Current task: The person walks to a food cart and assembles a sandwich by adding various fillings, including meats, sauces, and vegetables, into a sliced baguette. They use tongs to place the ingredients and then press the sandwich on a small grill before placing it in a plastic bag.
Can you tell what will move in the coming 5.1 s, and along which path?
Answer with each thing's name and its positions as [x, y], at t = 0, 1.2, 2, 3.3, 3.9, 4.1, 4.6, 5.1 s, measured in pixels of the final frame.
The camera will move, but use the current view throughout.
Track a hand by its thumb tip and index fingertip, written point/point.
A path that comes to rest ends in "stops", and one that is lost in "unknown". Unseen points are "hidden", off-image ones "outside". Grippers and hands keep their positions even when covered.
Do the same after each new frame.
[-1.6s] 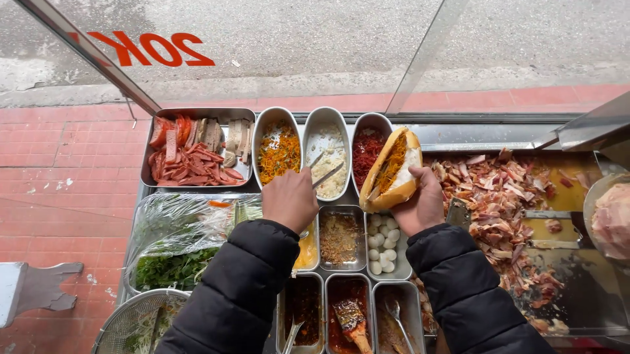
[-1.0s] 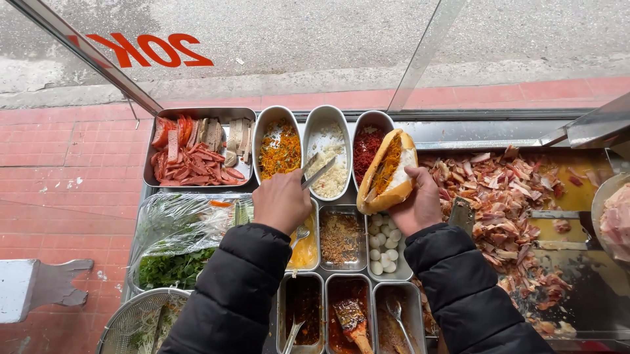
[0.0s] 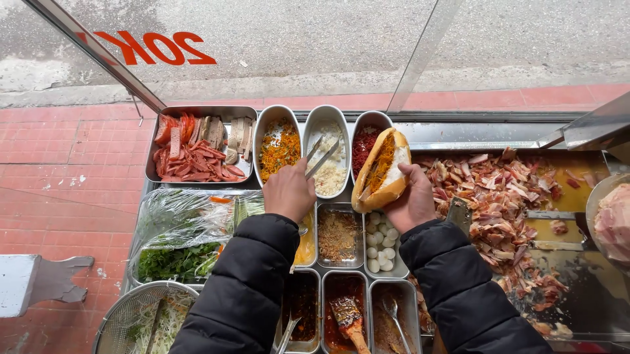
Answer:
sliced baguette sandwich: [381, 171] [359, 168] [351, 188] [437, 178] [413, 174] [414, 178] [424, 184] [450, 190]
plain metal tongs: [313, 164] [316, 196] [316, 237] [359, 156] [373, 222] [374, 234] [386, 227] [365, 152]
clump of pale shredded meat: [329, 180] [348, 160] [347, 200] [432, 180] [410, 172] [412, 175] [421, 182] [447, 188]
clump of red shredded jerky: hidden hidden hidden [386, 133] [413, 187] [418, 196] [428, 208] [438, 205]
left hand: [312, 182]/[306, 162] [306, 231]/[310, 196] [293, 277]/[301, 241] [354, 175]/[352, 154] [351, 254]/[355, 221] [351, 267]/[353, 227] [369, 259]/[369, 217] [355, 171]/[354, 151]
right hand: [397, 159]/[386, 154] [371, 156]/[360, 152] [369, 192]/[359, 176] [457, 169]/[444, 165] [434, 177]/[417, 160] [434, 182]/[418, 164] [444, 187]/[425, 165] [471, 190]/[456, 180]

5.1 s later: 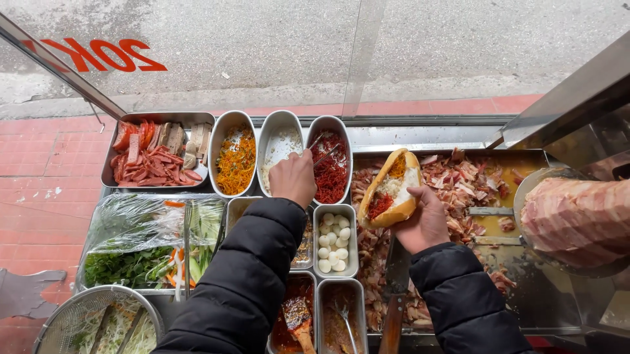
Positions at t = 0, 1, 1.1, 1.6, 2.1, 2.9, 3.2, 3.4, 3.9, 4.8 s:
sliced baguette sandwich: [391, 190] [364, 178] [363, 179] [349, 182] [350, 188] [266, 274] [245, 295] [275, 294] [255, 352] outside
plain metal tongs: [315, 155] [294, 162] [298, 174] [330, 202] [310, 234] outside [136, 336] [116, 327] [244, 281] outside
slotted metal tongs: [187, 254] [187, 254] [187, 254] [187, 254] [187, 254] [187, 254] [187, 254] [187, 254] [187, 254] [183, 220]
clump of pale shredded meat: [390, 188] [362, 176] [361, 177] hidden hidden [263, 272] [242, 292] [272, 292] hidden hidden
clump of red shredded jerky: [380, 205] [353, 191] [350, 191] hidden hidden [260, 294] [241, 315] [270, 314] outside outside
left hand: [306, 174]/[305, 155] [284, 186]/[286, 158] [294, 196]/[294, 174] [307, 235]/[312, 200] [295, 265]/[298, 228] outside outside/[112, 344] outside/[97, 330] outside/[224, 321] [172, 238]/[171, 241]
right hand: [407, 188]/[398, 180] [373, 166]/[373, 169] [371, 167]/[372, 170] [365, 183]/[355, 172] [368, 190]/[355, 173] [278, 280]/[280, 245] [256, 300]/[257, 268] [287, 305]/[290, 264] [277, 351]/[254, 329] outside

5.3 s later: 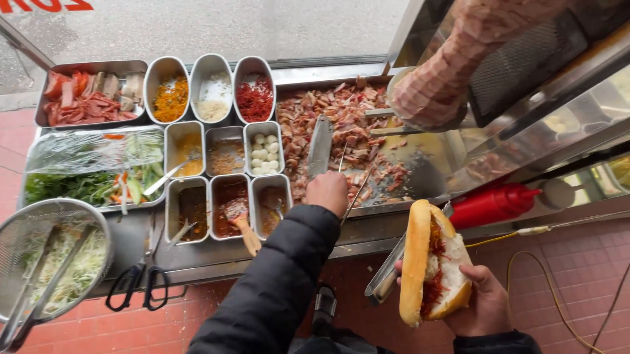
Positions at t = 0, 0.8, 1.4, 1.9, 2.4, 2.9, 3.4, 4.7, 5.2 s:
sliced baguette sandwich: [434, 263] [229, 253] [177, 156] [191, 147] [165, 142] [151, 141] [133, 146] [166, 153] [160, 148]
plain metal tongs: [389, 270] [194, 201] [100, 215] [128, 205] [114, 199] [119, 197] [82, 183] [108, 183] [98, 181]
clump of pale shredded meat: hidden hidden [173, 156] [186, 146] [160, 141] [144, 139] hidden hidden hidden
clump of red shredded jerky: [431, 291] [246, 282] [181, 177] [195, 164] [168, 158] [153, 156] hidden [166, 171] [160, 165]
left hand: [341, 186]/[339, 191] [215, 292]/[206, 236] [104, 230]/[97, 231] [143, 231]/[127, 218] [128, 227]/[106, 218] [131, 229]/[111, 217] [79, 204]/[83, 190] [116, 202]/[103, 197] [112, 201]/[95, 198]
right hand: [452, 248]/[420, 224] [246, 240]/[222, 242] [183, 142]/[183, 141] [197, 130]/[199, 136] [164, 122]/[168, 133] [143, 119]/[153, 131] [128, 132]/[133, 131] [172, 138]/[172, 144] [164, 133]/[166, 140]

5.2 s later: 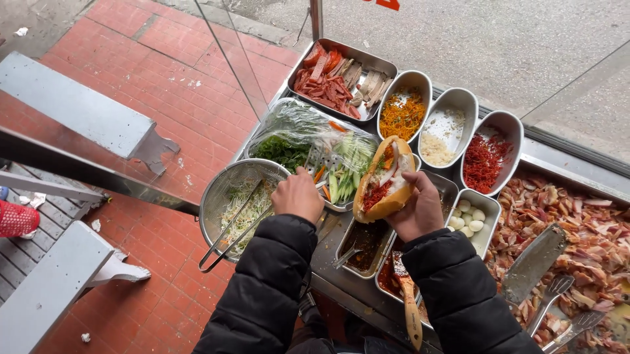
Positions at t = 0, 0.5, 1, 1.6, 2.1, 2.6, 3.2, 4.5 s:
sliced baguette sandwich: [384, 180] [392, 181] [395, 183] [391, 181] [369, 169] [350, 174] [376, 182] [366, 174]
plain metal tongs: [310, 168] [312, 177] [310, 161] [307, 180] [307, 198] [317, 214] [302, 203] [297, 185]
clump of red shredded jerky: [374, 195] [383, 197] [386, 198] [382, 196] [356, 183] hidden hidden hidden
bunch of white onion slices: hidden hidden hidden [306, 173] [338, 148] [346, 176] [375, 185] [365, 177]
left hand: [311, 192]/[299, 179] [315, 203]/[299, 185] [308, 182]/[295, 180] [314, 205]/[303, 189] [297, 230]/[295, 201] [305, 252]/[300, 213] [296, 230]/[291, 196] [288, 209]/[287, 193]
right hand: [403, 174]/[389, 171] [413, 174]/[397, 171] [416, 173]/[401, 171] [412, 169]/[395, 170] [382, 166]/[373, 157] [363, 181]/[355, 158] [391, 185]/[381, 168] [381, 172]/[370, 167]

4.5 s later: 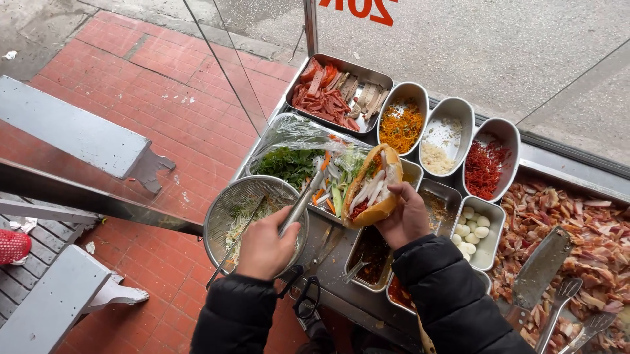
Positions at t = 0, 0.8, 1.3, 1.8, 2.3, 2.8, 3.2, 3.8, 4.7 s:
sliced baguette sandwich: [373, 186] [355, 191] [359, 200] [396, 193] [403, 195] [388, 192] [374, 202] [418, 202] [426, 205]
plain metal tongs: [303, 200] [329, 210] [334, 206] [307, 190] [327, 227] [337, 232] [347, 230] [325, 221] [329, 219]
bunch of white onion slices: [372, 189] [354, 193] [355, 205] [396, 196] [404, 199] [386, 195] [382, 205] [425, 209] [433, 211]
cucumber strip: hidden hidden hidden hidden [338, 200] [369, 187] [377, 187] [417, 195] [425, 197]
left hand: [296, 224]/[293, 208] [326, 241]/[311, 210] [327, 237]/[322, 202] [307, 211]/[299, 192] [325, 250]/[313, 229] [331, 265]/[321, 227] [344, 264]/[333, 220] [325, 250]/[312, 217] [329, 243]/[319, 221]
right hand: [388, 184]/[376, 179] [371, 191]/[362, 182] [374, 201]/[367, 180] [415, 188]/[401, 184] [423, 191]/[409, 184] [403, 196]/[396, 177] [394, 201]/[375, 191] [441, 205]/[424, 188] [450, 203]/[435, 194]

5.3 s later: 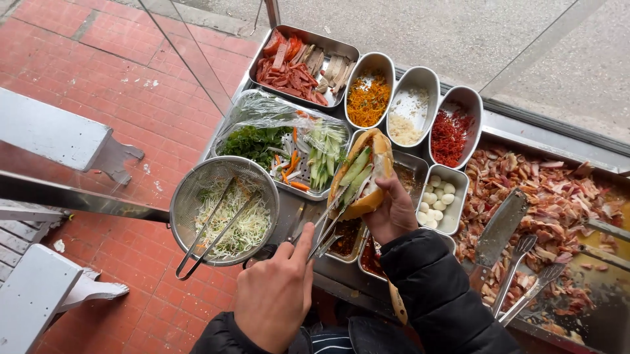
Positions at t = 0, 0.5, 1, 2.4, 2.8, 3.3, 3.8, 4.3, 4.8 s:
sliced baguette sandwich: [361, 175] [351, 184] [366, 169] [324, 141] [311, 138] [317, 148] [313, 168] [313, 183] [328, 185]
plain metal tongs: [325, 228] [309, 238] [218, 137] [219, 142] [249, 137] [286, 169] [294, 203] [295, 221] [294, 233]
cucumber strip: [355, 167] [347, 174] [365, 159] [318, 132] hidden hidden hidden hidden hidden
cucumber strip: [354, 188] [345, 195] [365, 179] [321, 152] hidden hidden hidden hidden hidden
bunch of green herbs: [254, 144] [254, 144] [254, 144] [253, 134] [298, 128] [317, 130] [309, 159] [314, 171] [328, 181]
left hand: [314, 264]/[309, 223] [304, 269]/[299, 225] [217, 164]/[213, 155] [215, 157]/[219, 144] [236, 152]/[248, 133] [278, 202]/[269, 162] [286, 238]/[283, 202] [291, 257]/[284, 219] [283, 274]/[279, 224]
right hand: [376, 180]/[369, 163] [368, 182]/[351, 166] [385, 161]/[374, 155] [334, 128]/[328, 130] [319, 135]/[324, 112] [335, 147]/[325, 133] [342, 160]/[310, 148] [342, 178]/[310, 166] [354, 178]/[322, 168]

